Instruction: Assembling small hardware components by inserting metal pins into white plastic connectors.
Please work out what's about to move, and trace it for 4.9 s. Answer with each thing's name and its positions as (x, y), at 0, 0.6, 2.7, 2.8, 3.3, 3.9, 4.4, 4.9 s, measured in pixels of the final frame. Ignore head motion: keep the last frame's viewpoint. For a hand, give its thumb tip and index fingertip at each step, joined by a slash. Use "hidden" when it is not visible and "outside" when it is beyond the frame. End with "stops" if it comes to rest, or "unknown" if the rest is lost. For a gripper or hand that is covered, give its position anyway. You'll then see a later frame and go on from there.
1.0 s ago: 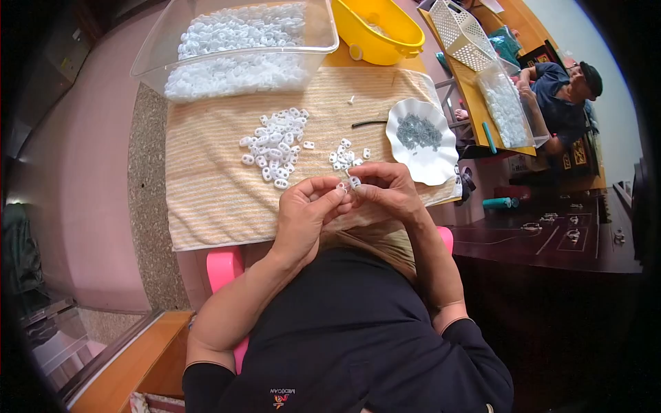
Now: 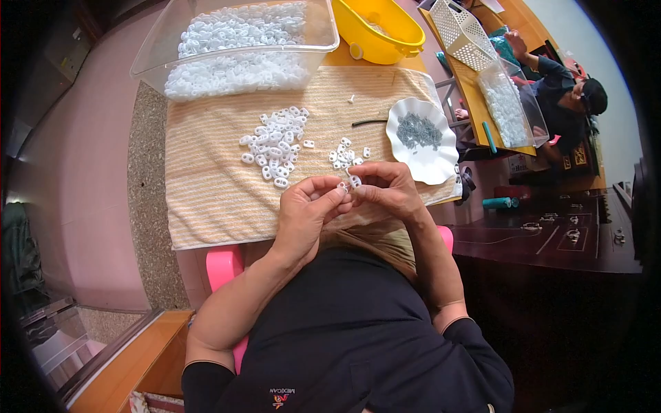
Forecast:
small white plastic insert with metal pin: (343, 188) (345, 188) (354, 197) (354, 198) (356, 200) (360, 191) (396, 156) (425, 34)
white oval two-hole connector shell: (355, 182) (353, 185) (359, 196) (360, 197) (360, 199) (361, 190) (396, 156) (425, 34)
left hand: (340, 189)/(341, 182) (343, 190)/(344, 183) (351, 196)/(346, 199) (352, 199)/(347, 201) (353, 200)/(348, 203) (349, 195)/(349, 198) (347, 193)/(346, 195) (346, 193)/(344, 194)
right hand: (359, 191)/(350, 173) (357, 193)/(348, 176) (364, 206)/(354, 187) (362, 208)/(353, 189) (359, 212)/(353, 193) (362, 195)/(361, 184) (401, 154)/(396, 148) (432, 38)/(434, 28)

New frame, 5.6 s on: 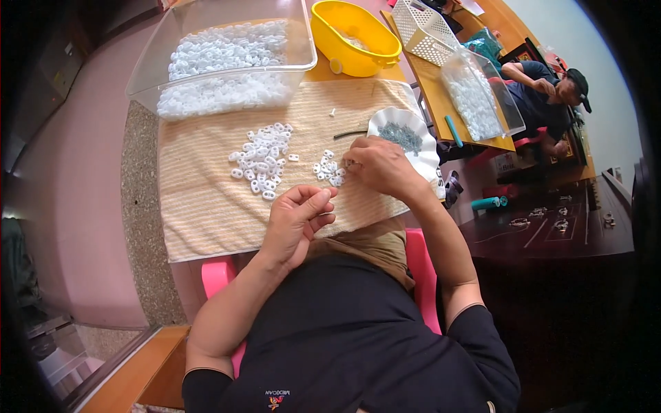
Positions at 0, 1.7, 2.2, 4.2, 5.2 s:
small white plastic insert: (348, 163) (341, 201) stops
right hand: (355, 165)/(351, 162) (405, 161)/(402, 149) (406, 157)/(398, 150) (406, 156)/(406, 155) (348, 201)/(344, 196)

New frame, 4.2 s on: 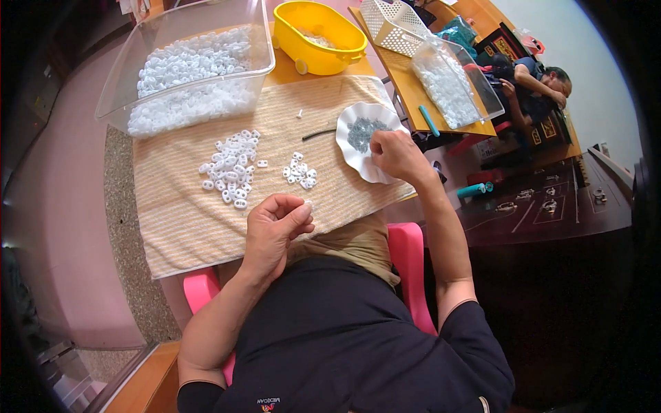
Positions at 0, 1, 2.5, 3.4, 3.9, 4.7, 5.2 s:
right hand: (379, 151)/(379, 150) (320, 202)/(316, 198) (317, 204)/(314, 203) (317, 207)/(315, 208) (318, 202)/(314, 204) (316, 204)/(314, 209) (318, 188)/(315, 189)

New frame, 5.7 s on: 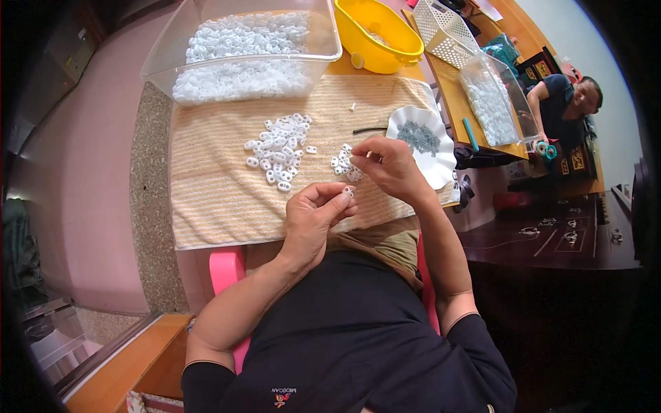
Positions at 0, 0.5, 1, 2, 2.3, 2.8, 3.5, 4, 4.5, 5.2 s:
small white plastic insert: (349, 191) (350, 196) (350, 195) (350, 195) (350, 194) (349, 192) (347, 190) (346, 189) (346, 174) (353, 164)
white oval two-hole connector shell: hidden hidden hidden hidden hidden (355, 166) (368, 188) (367, 187) (364, 192) hidden
left hand: (346, 195)/(346, 187) (348, 198)/(348, 192) (348, 197)/(347, 191) (349, 197)/(348, 191) (349, 197)/(347, 190) (346, 196)/(345, 189) (344, 193)/(342, 186) (342, 193)/(342, 187) (342, 178)/(340, 171) (349, 168)/(347, 161)
right hand: (358, 159)/(358, 154) (323, 150)/(318, 141) (308, 153)/(303, 148) (308, 160)/(311, 151) (313, 161)/(315, 153) (358, 169)/(357, 160) (382, 199)/(378, 192) (373, 195)/(374, 182) (371, 197)/(373, 191) (379, 199)/(374, 190)

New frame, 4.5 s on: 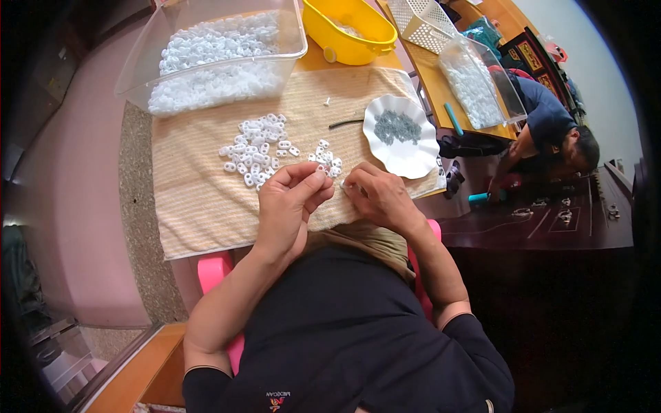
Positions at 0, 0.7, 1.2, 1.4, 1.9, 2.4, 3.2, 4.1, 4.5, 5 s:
small white plastic insert: (322, 169) (329, 158) (325, 164) (325, 164) (330, 169) (335, 174) (337, 178) (340, 180) (345, 179) (347, 181)
white oval two-hole connector shell: (344, 186) hidden hidden hidden (347, 171) (346, 171) (345, 176) (346, 179) stops
left hand: (318, 174)/(316, 167) (326, 163)/(323, 156) (323, 166)/(320, 160) (323, 168)/(320, 161) (327, 171)/(326, 166) (332, 177)/(332, 171) (334, 179)/(335, 174) (336, 181)/(337, 176) (337, 179)/(339, 174) (341, 180)/(339, 183)
right hand: (352, 191)/(354, 184) (361, 191)/(354, 183) (359, 191)/(348, 182) (357, 194)/(345, 183) (350, 179)/(345, 164) (350, 178)/(343, 161) (349, 182)/(341, 165) (350, 185)/(341, 169) stops

